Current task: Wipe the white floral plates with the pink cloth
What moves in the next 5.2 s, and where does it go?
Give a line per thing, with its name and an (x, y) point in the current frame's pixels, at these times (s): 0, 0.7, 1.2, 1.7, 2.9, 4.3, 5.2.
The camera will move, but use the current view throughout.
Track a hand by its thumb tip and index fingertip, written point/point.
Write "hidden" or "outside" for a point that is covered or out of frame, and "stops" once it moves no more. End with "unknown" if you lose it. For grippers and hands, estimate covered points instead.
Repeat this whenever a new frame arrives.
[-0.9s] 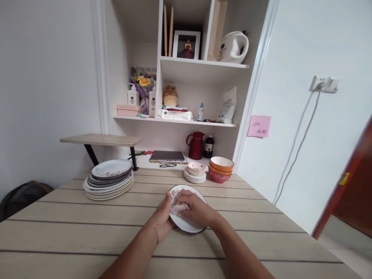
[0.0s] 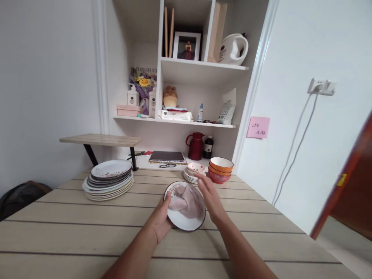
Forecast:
white floral plate with dark rim: (185, 206) (175, 200) (181, 196) (177, 201) (178, 200) (175, 201) (174, 205)
pink cloth: (187, 201) (175, 197) (182, 193) (182, 199) (185, 200) (173, 192) (169, 189)
left hand: (173, 191)/(181, 191) (164, 189)/(169, 190) (151, 186)/(148, 180) (179, 206)/(182, 191) (182, 208)/(186, 198) (170, 198)/(167, 187) (166, 194)/(162, 187)
right hand: (199, 182)/(194, 176) (185, 194)/(177, 194) (194, 189)/(185, 190) (192, 187)/(181, 190) (194, 185)/(181, 189) (190, 188)/(182, 188) (189, 189)/(179, 194)

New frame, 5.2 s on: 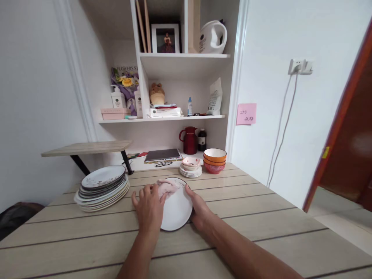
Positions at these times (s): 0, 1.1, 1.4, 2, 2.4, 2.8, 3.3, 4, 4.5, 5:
white floral plate with dark rim: (171, 204) (177, 198) (177, 199) (176, 200) (180, 193) (178, 194) (173, 205) (171, 203) (177, 196) (172, 206)
pink cloth: (165, 188) (168, 193) (179, 198) (166, 191) (177, 194) (186, 200) (175, 189) (183, 198) (167, 191) (173, 191)
left hand: (162, 194)/(158, 187) (166, 198)/(161, 191) (175, 203)/(173, 192) (162, 197)/(158, 189) (173, 198)/(169, 183) (181, 208)/(185, 195) (172, 198)/(178, 186) (179, 203)/(186, 193) (165, 198)/(166, 189) (170, 195)/(170, 182)
right hand: (184, 185)/(175, 191) (190, 183)/(180, 187) (189, 182)/(178, 188) (188, 183)/(179, 188) (194, 182)/(183, 184) (192, 181)/(179, 186) (183, 184)/(176, 189) (184, 184)/(175, 190) (190, 184)/(182, 186) (182, 186)/(175, 190)

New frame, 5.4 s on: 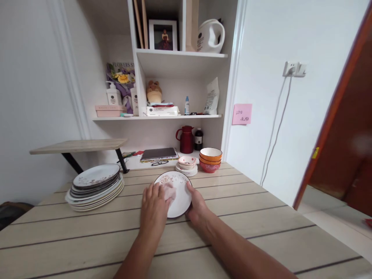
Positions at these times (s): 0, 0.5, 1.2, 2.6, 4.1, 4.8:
white floral plate with dark rim: (173, 195) (166, 201) (177, 191) (179, 189) (160, 208) (171, 195)
pink cloth: (168, 191) (173, 191) (180, 201) (174, 193) (166, 186) (162, 185)
left hand: (167, 198)/(164, 187) (168, 197)/(170, 181) (178, 204)/(186, 200) (171, 201)/(174, 190) (163, 192)/(163, 181) (158, 193)/(159, 182)
right hand: (185, 182)/(177, 185) (179, 184)/(172, 188) (190, 179)/(178, 182) (191, 178)/(182, 180) (174, 188)/(166, 190) (183, 182)/(174, 186)

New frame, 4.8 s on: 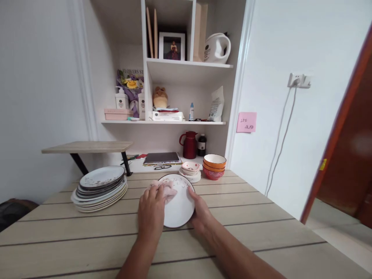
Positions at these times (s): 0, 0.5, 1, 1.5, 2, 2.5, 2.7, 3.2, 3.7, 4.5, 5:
white floral plate with dark rim: (175, 201) (176, 198) (173, 202) (181, 196) (178, 198) (171, 206) (176, 199) (176, 202) (177, 202) (169, 202) (178, 209)
pink cloth: (166, 190) (187, 206) (168, 189) (189, 204) (175, 198) (184, 206) (188, 210) (181, 206) (182, 205) (168, 205) (174, 191)
left hand: (162, 198)/(163, 186) (182, 214)/(193, 208) (165, 197)/(169, 185) (184, 210)/(192, 209) (173, 202)/(176, 185) (184, 209)/(192, 198) (186, 211)/(196, 207) (164, 191)/(160, 178) (161, 190)/(174, 187) (157, 193)/(167, 189) (166, 193)/(177, 193)

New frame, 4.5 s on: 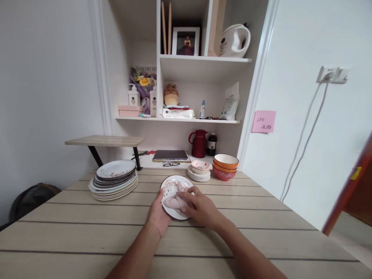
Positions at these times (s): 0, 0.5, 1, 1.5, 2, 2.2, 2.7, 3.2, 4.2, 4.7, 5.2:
white floral plate with dark rim: (178, 198) (187, 205) (186, 203) (190, 207) (188, 207) (191, 209) (189, 205) (195, 210) (187, 198) (191, 204) (175, 188)
pink cloth: (177, 201) (184, 188) (178, 204) (186, 189) (180, 194) (187, 186) (184, 179) (194, 183) (202, 184) (204, 180) (193, 195)
left hand: (166, 188)/(176, 185) (175, 189)/(186, 190) (174, 189)/(184, 189) (178, 190)/(184, 189) (178, 190)/(184, 188) (180, 191)/(185, 190) (183, 196)/(183, 189) (185, 195)/(185, 188) (179, 191)/(180, 187) (182, 195)/(184, 192) (169, 187)/(174, 184)
right hand: (185, 209)/(178, 193) (189, 194)/(183, 185) (187, 211)/(181, 204) (195, 197)/(192, 191) (185, 199)/(181, 190) (192, 191)/(189, 184) (187, 191)/(185, 178) (196, 187)/(194, 180) (201, 192)/(195, 182) (201, 187)/(198, 177) (187, 191)/(187, 186)

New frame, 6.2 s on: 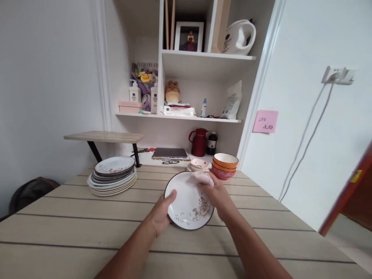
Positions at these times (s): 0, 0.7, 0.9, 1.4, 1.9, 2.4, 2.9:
white floral plate with dark rim: (189, 201) (181, 188) (190, 195) (194, 210) (186, 201) (162, 186) (168, 192)
pink cloth: (204, 179) (198, 188) (206, 181) (200, 186) (201, 178) (177, 206) (189, 181)
left hand: (178, 191)/(183, 189) (174, 186)/(182, 185) (185, 197)/(188, 192) (180, 191)/(177, 182) (177, 190)/(179, 189) (154, 187)/(157, 184) (161, 188)/(162, 186)
right hand: (201, 187)/(197, 176) (193, 189)/(196, 178) (202, 188)/(200, 175) (205, 195)/(195, 183) (196, 185)/(196, 174) (171, 207)/(170, 195) (188, 183)/(199, 166)

